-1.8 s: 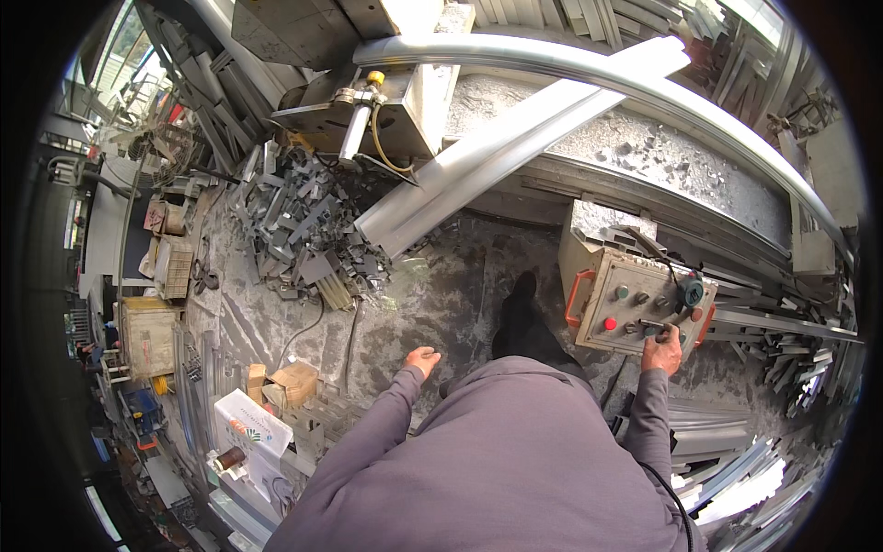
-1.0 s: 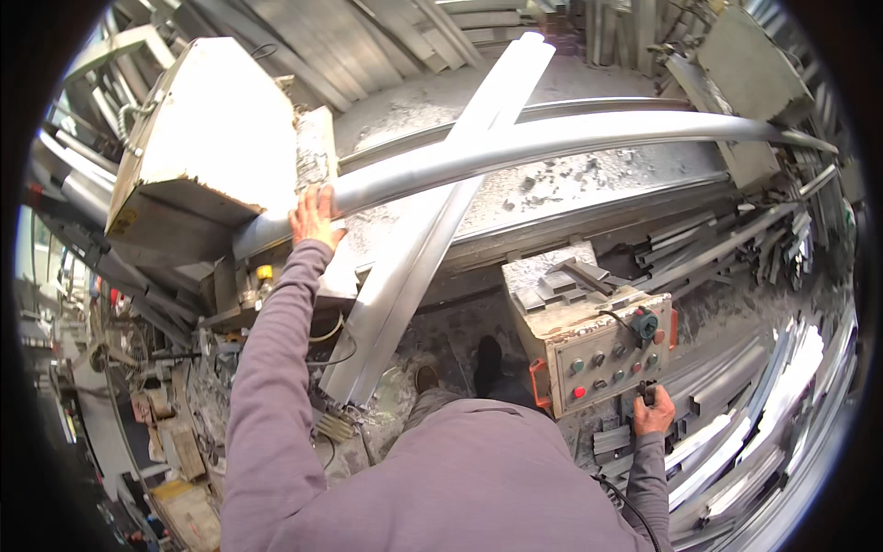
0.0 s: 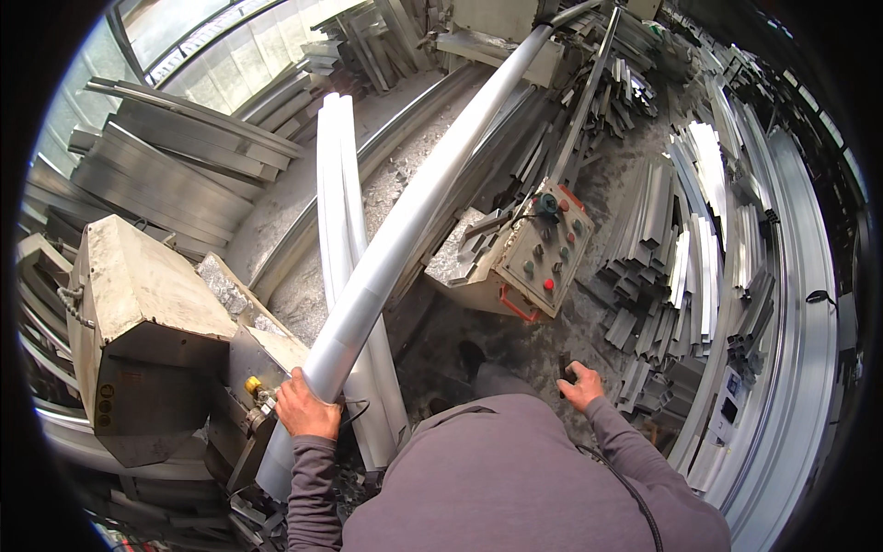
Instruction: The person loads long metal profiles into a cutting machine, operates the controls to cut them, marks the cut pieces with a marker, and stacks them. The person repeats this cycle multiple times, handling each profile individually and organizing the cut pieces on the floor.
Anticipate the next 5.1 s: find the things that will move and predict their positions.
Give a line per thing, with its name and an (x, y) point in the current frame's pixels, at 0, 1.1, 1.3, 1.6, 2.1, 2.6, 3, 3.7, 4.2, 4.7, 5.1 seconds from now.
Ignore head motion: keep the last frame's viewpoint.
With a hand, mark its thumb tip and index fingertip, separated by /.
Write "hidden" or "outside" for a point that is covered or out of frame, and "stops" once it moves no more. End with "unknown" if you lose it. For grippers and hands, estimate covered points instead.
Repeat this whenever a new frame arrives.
long silver aluminium profile: (421, 200) (393, 260) stops
black marker pen: (567, 368) (386, 427) (391, 427) (385, 473) (368, 452) (294, 490) (294, 486) (295, 472) (297, 474) (299, 478) (312, 440)
left hand: (330, 401)/(296, 371) (391, 437)/(380, 449) (391, 442)/(379, 455) (387, 485)/(369, 494) (302, 527)/(318, 533) (316, 515)/(323, 514) (332, 523)/(338, 522) (326, 516)/(331, 515) (332, 516)/(337, 514) (334, 519)/(339, 517) (320, 529)/(326, 528)
right hand: (562, 383)/(568, 376) (385, 438)/(390, 434) (384, 444)/(391, 439) (375, 488)/(382, 482) (357, 453)/(362, 452) (291, 494)/(281, 487) (289, 488)/(283, 483) (287, 473)/(284, 468) (291, 476)/(288, 472) (292, 479)/(287, 475) (302, 444)/(301, 436)

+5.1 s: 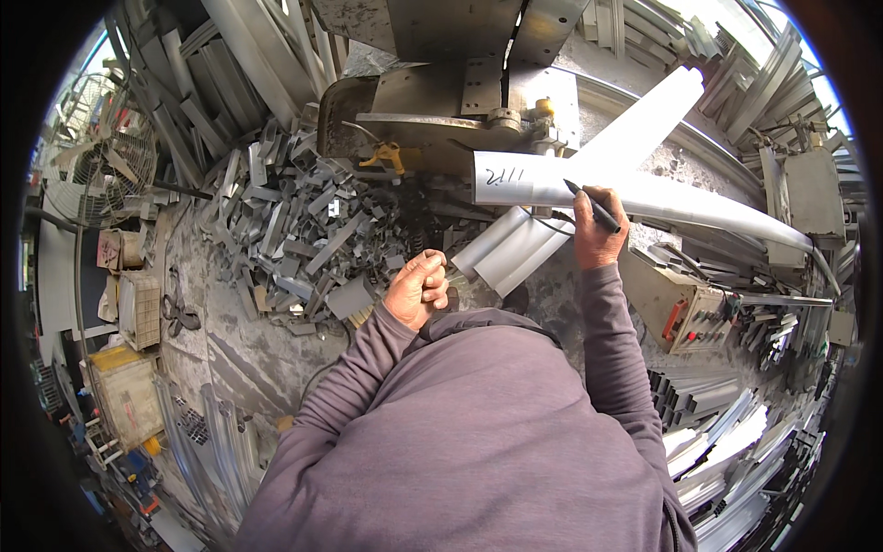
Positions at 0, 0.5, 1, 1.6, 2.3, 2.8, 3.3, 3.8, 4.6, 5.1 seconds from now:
black marker pen: (593, 207) (578, 194) (582, 199) (589, 205) (604, 202) (605, 199) (612, 202) (623, 200) (606, 207) (621, 201)
left hand: (435, 258)/(441, 265) (463, 247)/(467, 254) (470, 253)/(472, 259) (465, 260)/(467, 264) (466, 261)/(468, 265) (466, 263)/(467, 267) (469, 264)/(468, 267) (470, 265)/(470, 269) (474, 263)/(475, 269) (493, 266)/(490, 270)
right hand: (579, 197)/(585, 193) (565, 187)/(571, 177) (569, 192)/(575, 185) (574, 198)/(578, 191) (590, 194)/(595, 188) (591, 193)/(595, 187) (600, 189)/(603, 188) (609, 189)/(613, 191) (595, 197)/(601, 195) (610, 190)/(613, 191)

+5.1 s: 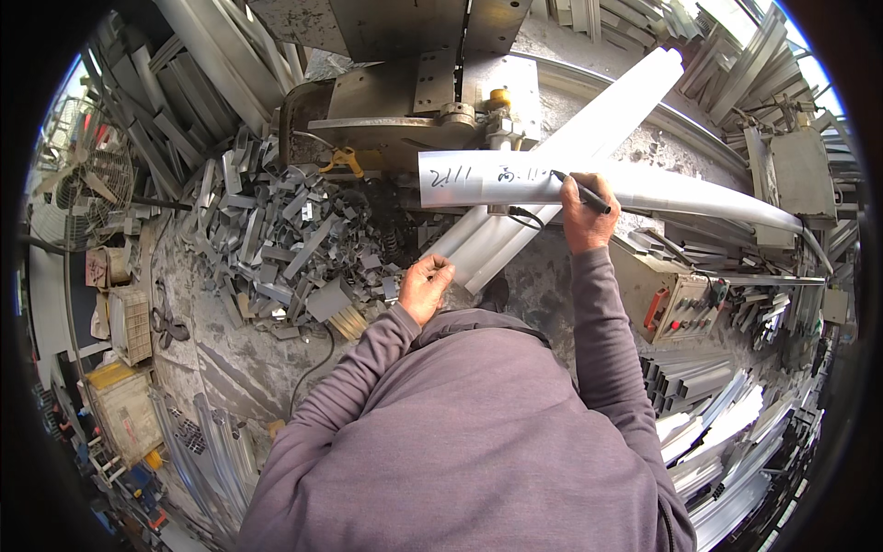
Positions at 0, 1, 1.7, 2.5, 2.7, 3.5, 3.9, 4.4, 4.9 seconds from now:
long silver aluminium profile: (639, 186) (639, 186) (639, 186) (639, 186) (639, 186) (679, 170) (684, 171) (684, 266) (575, 304)
black marker pen: (582, 193) (585, 230) (560, 287) (645, 339) (676, 321) (704, 313) (698, 316) hidden hidden
left hand: (452, 267)/(449, 272) (487, 279)/(477, 250) (529, 297)/(528, 276) (679, 316)/(680, 292) (701, 277)/(706, 239) (633, 198)/(653, 160) (632, 200)/(656, 161) (627, 347)/(655, 307) (475, 382)/(493, 364)
right hand: (570, 182)/(575, 182) (565, 215)/(565, 217) (538, 290)/(539, 288) (646, 327)/(633, 343) (675, 328)/(665, 331) (696, 312)/(695, 317) (685, 320)/(688, 323) (740, 277)/(731, 268) (720, 322)/(713, 306)

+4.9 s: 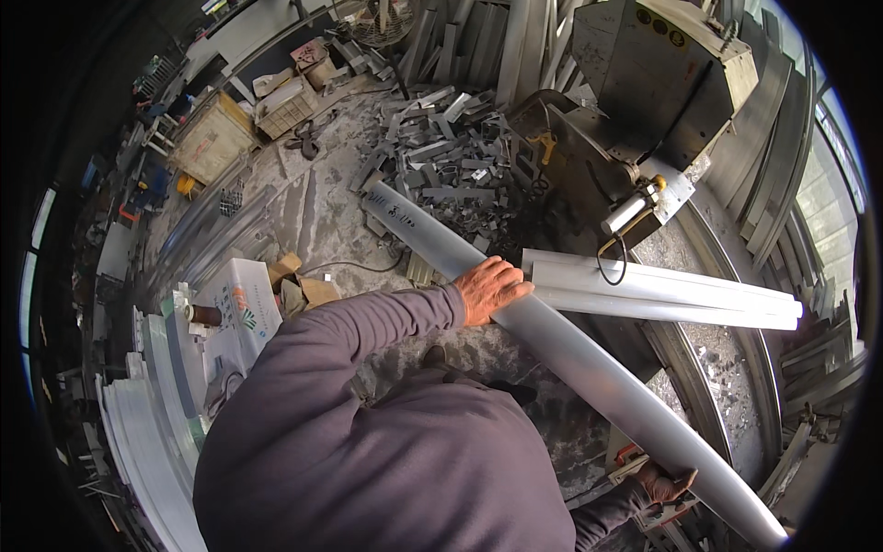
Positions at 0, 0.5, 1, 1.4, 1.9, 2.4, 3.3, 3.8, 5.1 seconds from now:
long silver aluminium profile: (593, 373) (401, 218) (280, 156) (255, 133) (229, 123) (229, 123) (212, 144) (197, 156) (210, 200)
left hand: (497, 304)/(531, 285) (312, 214)/(296, 189) (223, 175)/(250, 159) (209, 144)/(225, 133) (214, 135)/(223, 130) (230, 122)/(236, 120) (206, 157)/(211, 153) (208, 159)/(214, 155) (253, 156)/(252, 172)
right hand: (692, 472)/(696, 456) (500, 351)/(540, 284) (291, 172)/(298, 140) (264, 142)/(275, 128) (211, 145)/(209, 135) (252, 94)/(256, 77) (252, 88)/(249, 84) (241, 85)/(242, 79) (234, 180)/(229, 177)

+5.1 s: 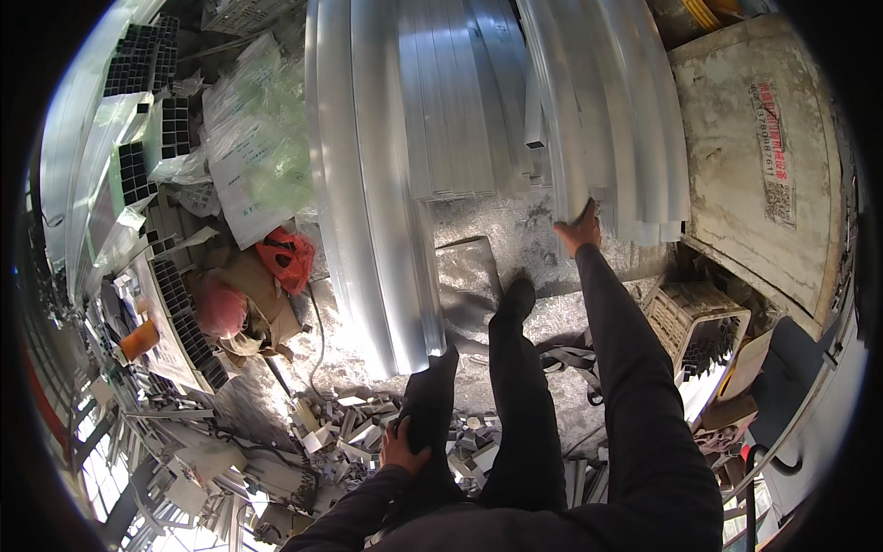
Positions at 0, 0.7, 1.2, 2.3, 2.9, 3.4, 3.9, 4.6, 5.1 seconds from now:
long silver aluminium profile: (563, 90) (566, 62) (567, 65) (549, 47) outside outside outside hidden hidden
left hand: (429, 451)/(405, 418) (432, 447)/(410, 417) (432, 447)/(407, 417) (421, 445)/(398, 416) (365, 451)/(358, 432) (352, 503)/(351, 493) (323, 498)/(324, 491) (293, 496)/(298, 491) (227, 485)/(230, 482)
right hand: (563, 228)/(600, 197) (551, 150)/(577, 136) (538, 156)/(553, 153) (576, 262)/(607, 226) (561, 447)/(571, 432) (561, 382)/(562, 359) (475, 441)/(480, 438) (223, 427)/(221, 410) (159, 402)/(158, 395)

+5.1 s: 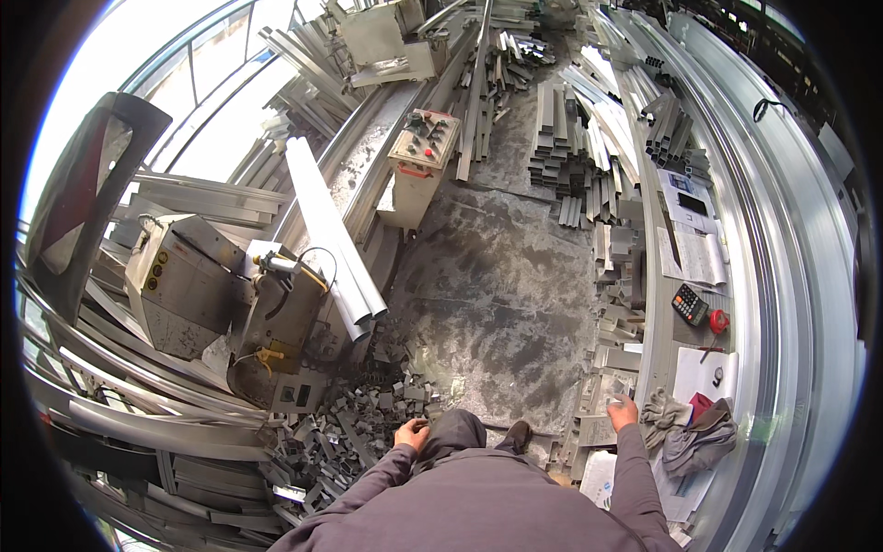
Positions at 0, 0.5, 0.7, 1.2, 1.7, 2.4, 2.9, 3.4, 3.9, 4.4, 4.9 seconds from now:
silver aluminium profile offcut: (444, 14) (444, 14) (444, 14) (444, 14) (444, 14) (444, 14) (436, 12) (451, 4) (476, 18) stops
left hand: (429, 428)/(427, 421) (459, 208)/(458, 202) (463, 137)/(462, 129) (450, 78)/(448, 75) (437, 60)/(433, 60) (429, 30)/(425, 32) (412, 32)/(410, 38) (441, 18)/(441, 20) (477, 25)/(478, 27) (479, 30)/(479, 32) (483, 39)/(481, 43)
right hand: (609, 409)/(614, 398) (602, 344)/(605, 342) (591, 312)/(592, 314) (575, 174)/(577, 177) (558, 105)/(562, 108) (534, 77)/(536, 81) (535, 62)/(536, 66) (499, 39)/(500, 41) (475, 17)/(477, 23) stops

